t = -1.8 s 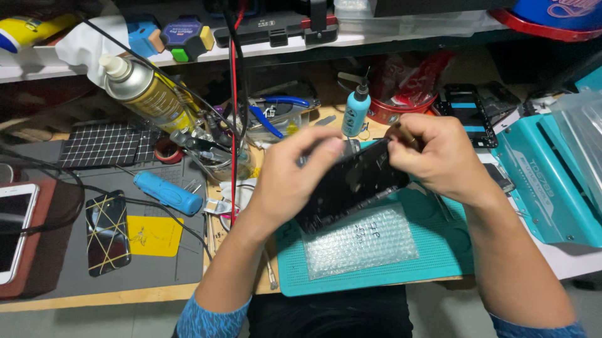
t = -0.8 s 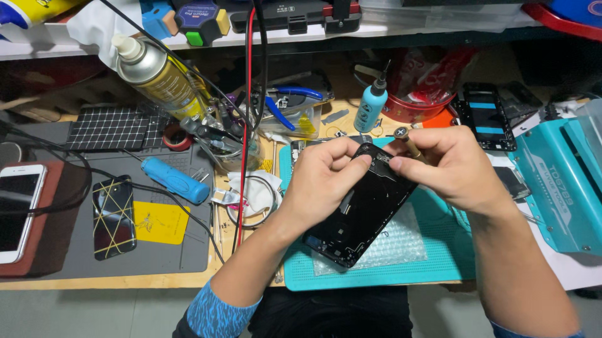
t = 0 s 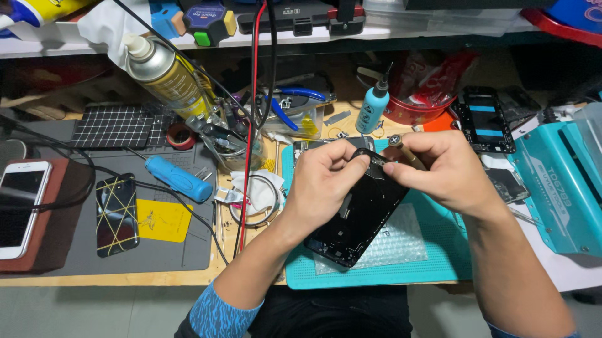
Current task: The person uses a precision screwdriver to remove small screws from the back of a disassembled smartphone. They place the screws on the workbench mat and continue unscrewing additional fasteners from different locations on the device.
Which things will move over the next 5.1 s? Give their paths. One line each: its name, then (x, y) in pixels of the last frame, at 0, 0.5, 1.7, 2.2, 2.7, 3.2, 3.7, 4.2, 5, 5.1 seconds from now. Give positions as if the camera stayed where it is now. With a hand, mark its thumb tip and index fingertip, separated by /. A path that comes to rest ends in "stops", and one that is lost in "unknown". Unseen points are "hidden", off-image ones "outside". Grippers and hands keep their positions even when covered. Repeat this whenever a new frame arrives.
black smartphone housing: (360, 208) (353, 210) (337, 167) (335, 163) (333, 161) (332, 159) (331, 160) (333, 161) (345, 160) (346, 160)
bronze precision screwdriver: (410, 156) (402, 155) (446, 137) (441, 151) (429, 146) (433, 146) (434, 154) (430, 164) (427, 157) (424, 157)
left hand: (365, 159)/(363, 172) (358, 159)/(353, 172) (370, 191)/(362, 127) (365, 183)/(360, 126) (362, 184)/(358, 126) (362, 183)/(356, 125) (362, 182)/(354, 123) (363, 185)/(357, 127) (379, 179)/(360, 119) (384, 175)/(361, 116)
right hand: (391, 171)/(387, 165) (382, 166)/(382, 168) (460, 114)/(427, 130) (420, 160)/(423, 149) (417, 160)/(442, 110) (422, 156)/(428, 129) (422, 164)/(424, 153) (418, 177)/(420, 167) (404, 165)/(403, 161) (398, 163)/(399, 161)

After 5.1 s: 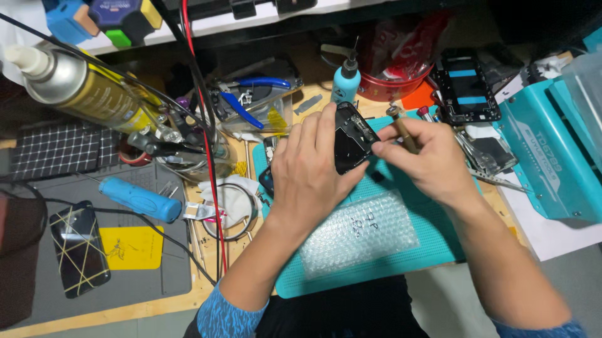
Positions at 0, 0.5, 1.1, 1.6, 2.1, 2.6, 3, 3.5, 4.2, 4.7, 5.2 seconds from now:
black smartphone housing: (322, 153) (346, 183) (344, 186) (348, 192) (300, 169) (300, 166) (316, 170) (323, 176) (318, 178) stops
bronze precision screwdriver: (407, 137) (405, 135) (408, 137) (407, 136) (416, 140) (429, 124) (421, 135) (395, 168) (404, 156) (390, 164) (398, 171)
left hand: (366, 165)/(331, 102) (353, 159)/(333, 120) (346, 156)/(341, 149) (345, 165)/(348, 148) (296, 139)/(292, 107) (294, 135)/(289, 105) (313, 140)/(311, 110) (317, 148)/(316, 116) (313, 150)/(312, 117) (312, 149)/(310, 119) (314, 150)/(312, 123)
right hand: (380, 148)/(380, 144) (379, 150)/(386, 154) (378, 154)/(382, 148) (377, 154)/(383, 150) (393, 150)/(395, 147) (419, 118)/(402, 140) (409, 143)/(407, 154) (385, 184)/(384, 171) (391, 165)/(392, 159) (381, 175)/(381, 164) (385, 185)/(390, 173)

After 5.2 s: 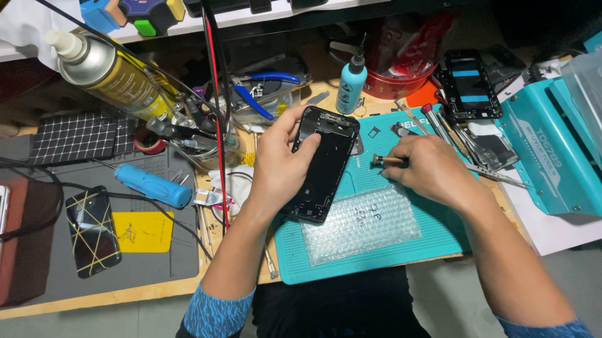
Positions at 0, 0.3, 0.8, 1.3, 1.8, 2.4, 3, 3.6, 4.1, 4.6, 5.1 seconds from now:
bronze precision screwdriver: (399, 162) (398, 162) (417, 139) (420, 138) (427, 133) (400, 160) (441, 118) (417, 132) (416, 122) (414, 123) (412, 126)
left hand: (318, 136)/(318, 111) (316, 137)/(316, 110) (318, 137)/(318, 111) (317, 137)/(317, 111) (318, 137)/(317, 108) (318, 136)/(318, 112) (316, 134)/(313, 104) (327, 136)/(329, 112) (327, 138)/(334, 130) (323, 141)/(326, 134) (323, 139)/(321, 127)
right hand: (386, 175)/(392, 165) (386, 175)/(392, 167) (400, 154)/(401, 146) (404, 145)/(402, 141) (407, 146)/(407, 138) (386, 173)/(387, 167) (446, 97)/(426, 121) (401, 145)/(400, 135) (405, 132)/(408, 119) (401, 133)/(406, 124) (400, 135)/(403, 124)

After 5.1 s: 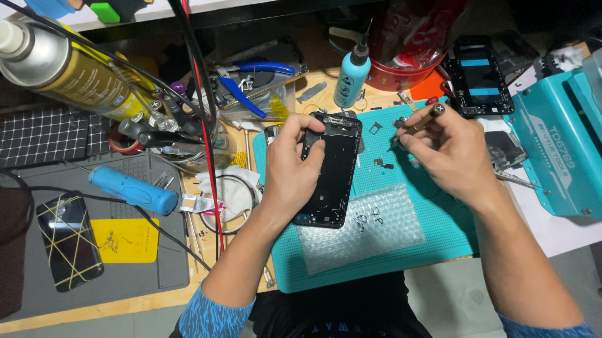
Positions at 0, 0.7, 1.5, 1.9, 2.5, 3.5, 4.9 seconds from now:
black smartphone housing: (328, 170) (328, 173) (326, 172) (336, 179) (357, 212) (355, 210) (331, 180)
bronze precision screwdriver: (419, 127) (416, 127) (415, 128) (448, 129) (477, 182) (470, 184) (414, 124)
left hand: (322, 143)/(319, 130) (322, 143)/(318, 126) (319, 144)/(325, 138) (338, 151)/(341, 139) (367, 201)/(361, 171) (356, 189)/(358, 173) (327, 150)/(328, 140)
right hand: (405, 137)/(409, 125) (403, 137)/(407, 125) (402, 138)/(407, 126) (430, 142)/(443, 120) (446, 181)/(475, 168) (436, 183)/(466, 169) (404, 132)/(403, 128)

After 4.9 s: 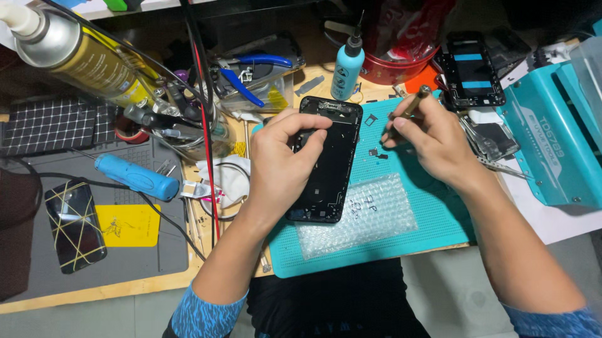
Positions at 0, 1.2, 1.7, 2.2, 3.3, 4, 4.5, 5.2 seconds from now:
black smartphone housing: (325, 161) (320, 160) (324, 161) (349, 183) (345, 185) (345, 185) (344, 187) (340, 187)
bronze precision screwdriver: (407, 113) (403, 113) (444, 96) (465, 112) (432, 108) (435, 108) (428, 115) (428, 124)
left hand: (322, 132)/(323, 123) (316, 132)/(319, 122) (327, 136)/(325, 124) (344, 152)/(340, 117) (340, 158)/(331, 103) stops
right hand: (398, 119)/(397, 116) (391, 123)/(395, 117) (422, 105)/(429, 95) (437, 116)/(468, 87) (405, 116)/(471, 68) (410, 113)/(474, 67) (403, 116)/(467, 75) (404, 123)/(468, 89)

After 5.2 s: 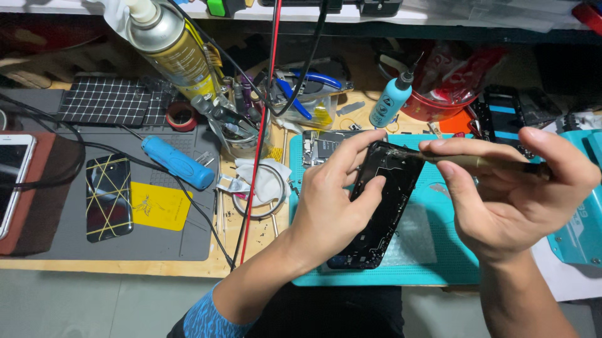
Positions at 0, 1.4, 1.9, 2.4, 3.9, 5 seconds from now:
black smartphone housing: (378, 207) (378, 202) (369, 191) (369, 191) (368, 191) (357, 188)
bronze precision screwdriver: (478, 162) (458, 157) (441, 133) (438, 122) (434, 131) (447, 147)
left hand: (383, 181)/(382, 131) (382, 172)/(379, 132) (369, 158)/(366, 119) (369, 156)/(363, 119) (367, 158)/(360, 119) (361, 158)/(361, 127)
right hand: (451, 158)/(526, 138) (438, 157)/(502, 123) (421, 128)/(469, 89) (410, 128)/(453, 79) (405, 135)/(487, 79) (436, 148)/(429, 151)

